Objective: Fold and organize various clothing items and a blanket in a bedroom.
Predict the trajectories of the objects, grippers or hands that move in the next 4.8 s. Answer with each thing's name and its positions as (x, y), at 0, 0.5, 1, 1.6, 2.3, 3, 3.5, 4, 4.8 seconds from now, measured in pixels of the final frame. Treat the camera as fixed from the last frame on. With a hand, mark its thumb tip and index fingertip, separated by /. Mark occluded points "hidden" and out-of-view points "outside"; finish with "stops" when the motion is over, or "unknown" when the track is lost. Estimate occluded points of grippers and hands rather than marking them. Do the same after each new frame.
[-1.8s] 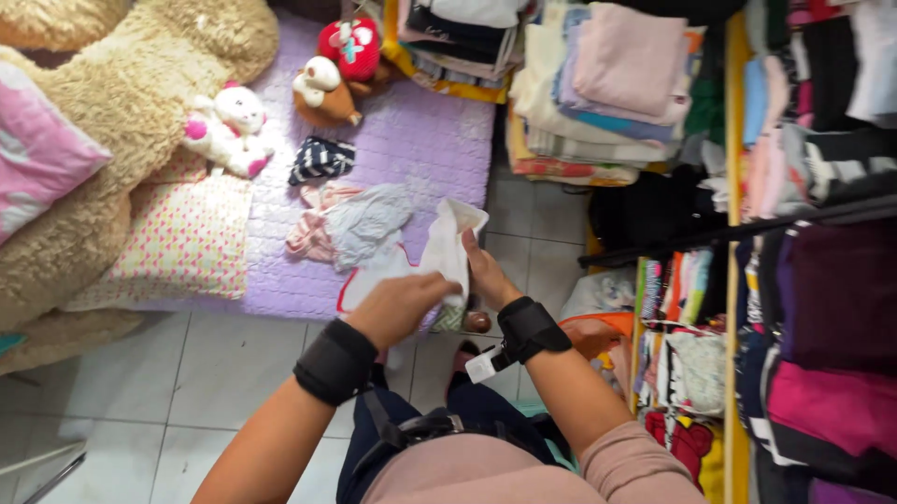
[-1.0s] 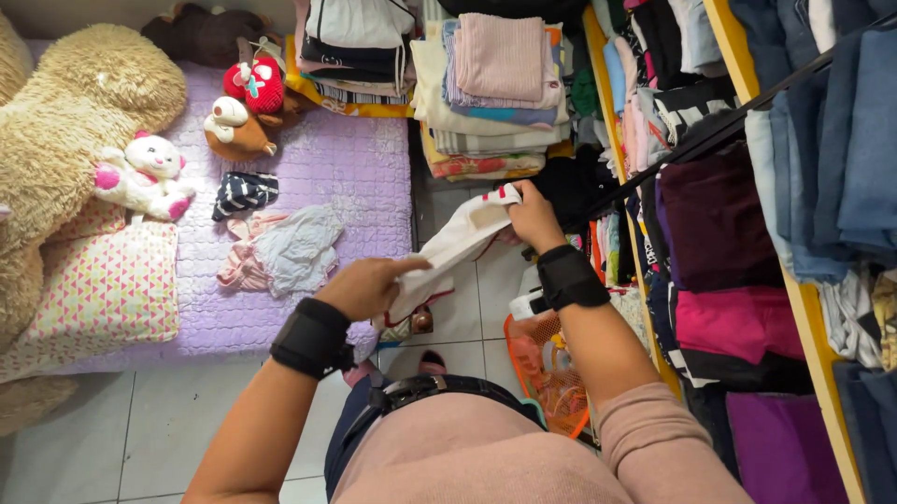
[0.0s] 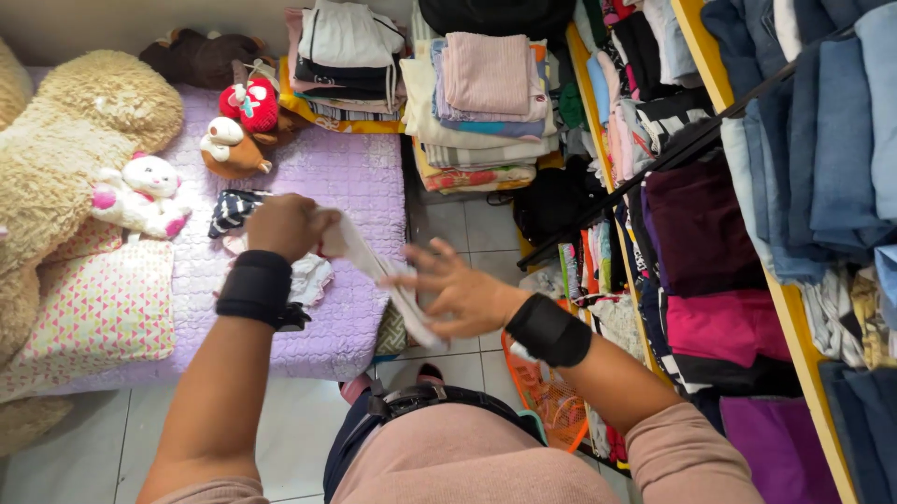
white garment with red trim: (378, 269) (392, 258) (392, 274) (355, 208) (389, 155) (377, 33) stops
pale white shorts: (308, 277) (308, 277) (308, 277) (308, 277) (308, 277) (308, 277) (308, 277) (316, 239) (341, 187)
left hand: (336, 214)/(311, 215) (378, 236)/(374, 216) (383, 259)/(381, 193) (330, 200)/(317, 168) (352, 152)/(330, 128) (370, 60)/(359, 37) (354, 214)/(338, 207) (333, 259)/(313, 268) (338, 214)/(258, 163)
right hand: (429, 326)/(438, 320) (412, 295)/(376, 284) (391, 241)/(375, 220) (394, 221)/(396, 179) (404, 132)/(396, 106) (392, 77)/(377, 43) (378, 129)/(363, 114) (385, 223)/(377, 225) (387, 187)/(364, 180)

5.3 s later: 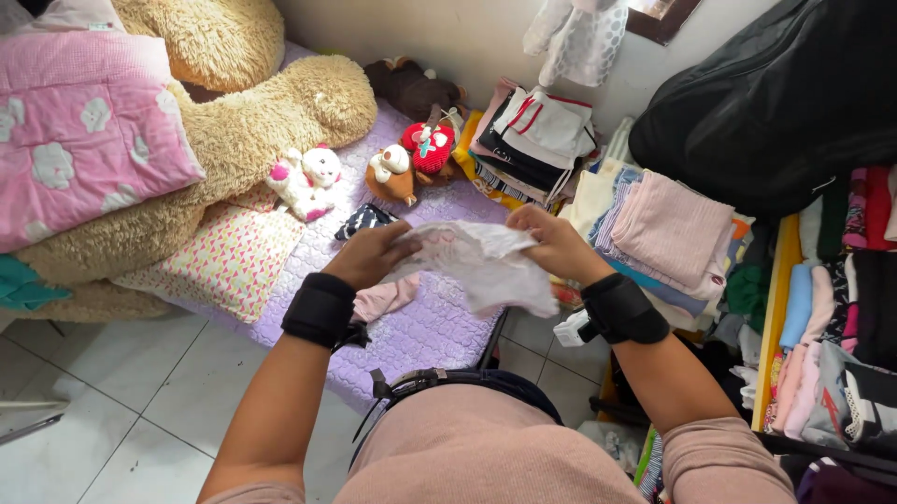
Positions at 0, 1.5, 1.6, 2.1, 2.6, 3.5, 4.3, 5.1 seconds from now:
pale white shorts: (476, 262) (425, 264) (425, 253) (419, 254) (520, 196) (614, 96) (601, 88) (558, 124)
pink shorts: (385, 297) (385, 297) (385, 297) (385, 297) (385, 297) (385, 297) (385, 297) (402, 276)
left hand: (416, 248)/(410, 241) (407, 235)/(402, 216) (404, 235)/(392, 214) (425, 247)/(421, 232) (465, 222)/(441, 191) (560, 137)/(564, 122) (573, 151)/(576, 119) (393, 275)/(392, 268)
right hand: (510, 248)/(510, 228) (463, 224)/(463, 205) (471, 226)/(474, 203) (448, 268)/(438, 255) (541, 219)/(542, 214) (580, 166)/(591, 147) (570, 157)/(587, 126) (485, 279)/(469, 256)

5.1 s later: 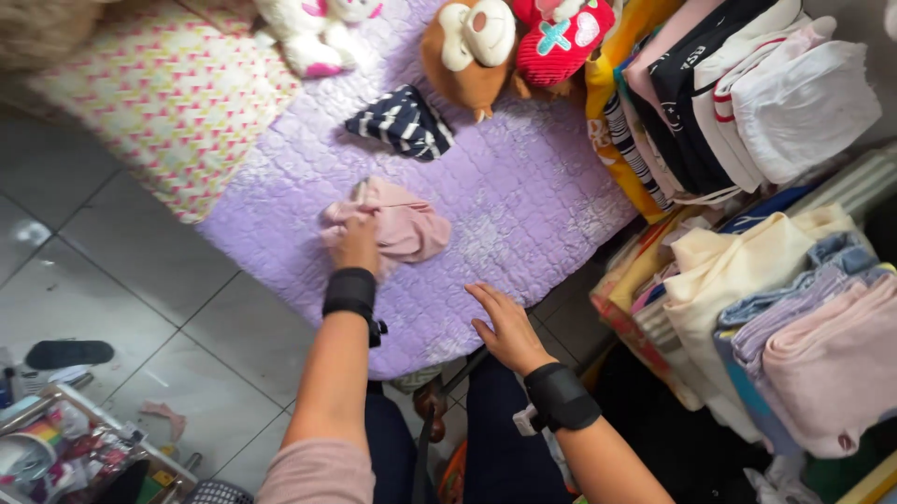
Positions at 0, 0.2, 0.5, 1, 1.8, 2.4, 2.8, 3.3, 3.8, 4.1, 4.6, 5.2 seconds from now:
pink shorts: (390, 224) (382, 226) (368, 360) (313, 417) (411, 438) (424, 384) (424, 434) (434, 477) (435, 391) (415, 404) (427, 409) (480, 396)
left hand: (371, 233)/(373, 221) (394, 282)/(400, 270) (283, 330)/(287, 296) (206, 329)/(205, 315) (364, 431)/(417, 379) (407, 344)/(412, 315) (388, 367)/(427, 331) (424, 458)/(460, 406) (397, 352)/(408, 346) (365, 353)/(372, 321) (358, 339)/(371, 336) (409, 318)/(418, 312)
right hand: (472, 323)/(465, 284) (417, 324)/(413, 270) (379, 326)/(404, 311) outside (414, 447)/(372, 429) (481, 384)/(480, 365) (389, 456)/(380, 456) (441, 413)/(424, 398) (494, 382)/(501, 362) (467, 403)/(485, 397) (468, 439)/(470, 402) (519, 453)/(531, 388)

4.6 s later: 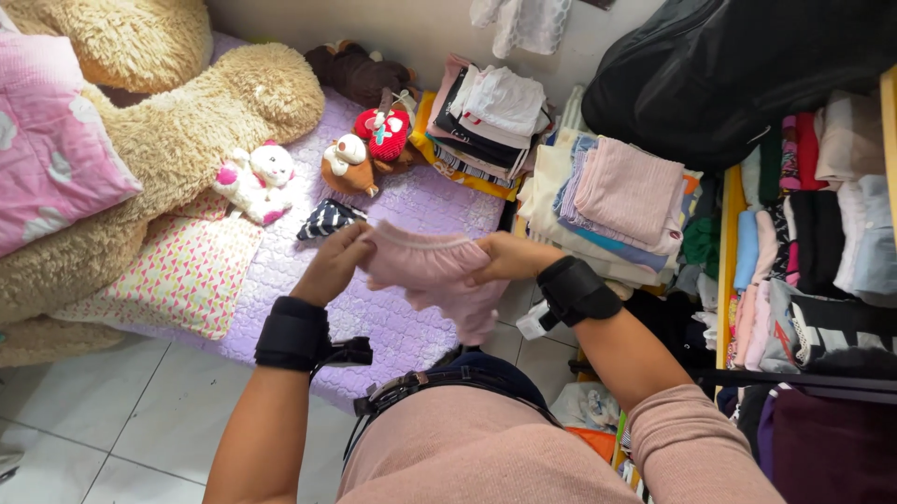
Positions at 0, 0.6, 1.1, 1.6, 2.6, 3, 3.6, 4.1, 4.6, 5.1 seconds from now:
pink shorts: (432, 273) (467, 267) (516, 270) (752, 101) (639, 167) stops
navy and white striped garment: (329, 220) (329, 220) (329, 220) (329, 220) (329, 220) (329, 220) (359, 198) (400, 234) (506, 234) (579, 297)
left hand: (369, 243)/(376, 245) (397, 252)/(402, 255) (470, 256)/(478, 242) (680, 129)/(693, 118) (533, 189)/(531, 168) (366, 235)/(363, 223) (330, 192)/(336, 181) (376, 222)/(379, 191) (496, 224)/(491, 188) (540, 283)/(550, 260)
right hand: (468, 282)/(459, 269) (508, 286)/(493, 252) (552, 266)/(540, 230) (785, 159)/(776, 139) (623, 197)/(630, 175) (441, 224)/(427, 202) (404, 228)/(405, 193) (424, 216)/(426, 193) (522, 259)/(527, 184) (652, 264)/(663, 249)

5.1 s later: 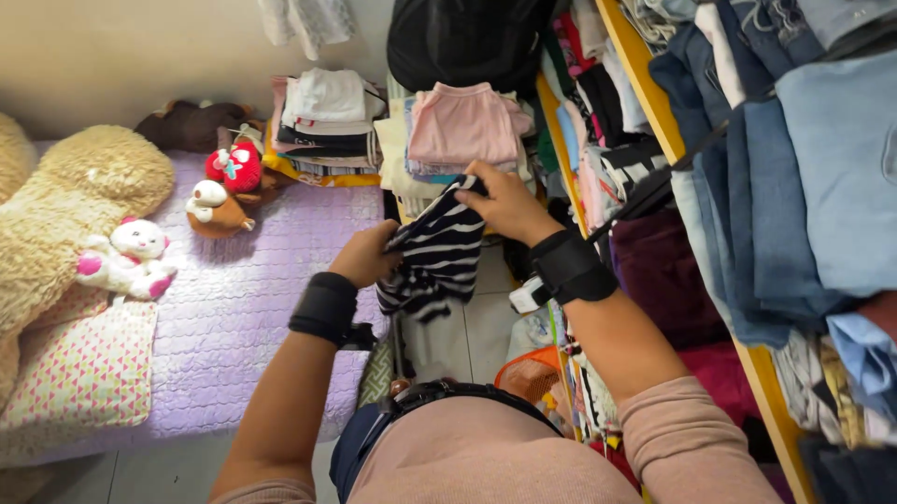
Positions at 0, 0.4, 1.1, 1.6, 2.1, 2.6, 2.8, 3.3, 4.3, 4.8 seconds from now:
navy and white striped garment: (437, 252) (412, 226) (359, 312) (385, 298) (360, 295) (382, 259) (402, 251) (458, 176) (471, 161) (459, 164)
left hand: (396, 256)/(396, 233) (358, 198)/(362, 185) (391, 260)/(419, 264) (383, 293)/(401, 266) (359, 272)/(374, 254) (355, 290)/(362, 274) (374, 249)/(381, 238) (424, 171)/(425, 170) (434, 220)/(434, 192) (322, 345)/(323, 332)
right hand: (459, 196)/(465, 179) (484, 229)/(484, 215) (356, 340)/(354, 324) (404, 293)/(382, 285) (405, 286)/(407, 266) (422, 259)/(423, 239) (443, 238)/(442, 221) (489, 185)/(488, 157) (499, 196)/(504, 165) (427, 313)/(419, 300)

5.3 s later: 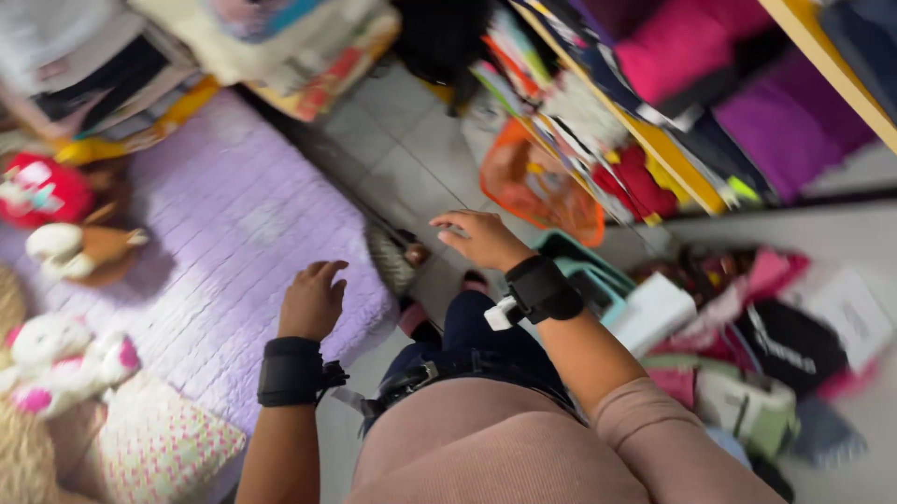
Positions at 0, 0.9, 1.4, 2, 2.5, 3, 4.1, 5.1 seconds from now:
teal plastic basket with items: (596, 287) (596, 287) (596, 287) (596, 287) (600, 261) (614, 286) (587, 265) (551, 271)
white Sense box: (649, 315) (649, 315) (649, 315) (649, 315) (657, 294) (688, 326) (626, 289) (567, 293)
left hand: (342, 284)/(346, 266) (524, 265)/(540, 256) (545, 266)/(542, 242) (556, 259)/(542, 246) (556, 238)/(543, 225) (572, 248)/(571, 227) (542, 219)/(545, 200) (576, 285)/(545, 247)
right hand: (442, 237)/(434, 222) (640, 405)/(652, 396) (662, 382)/(694, 379) (671, 319)/(701, 320) (662, 289)/(692, 290) (674, 308)/(700, 306) (635, 274)/(665, 279) (616, 279)/(643, 255)

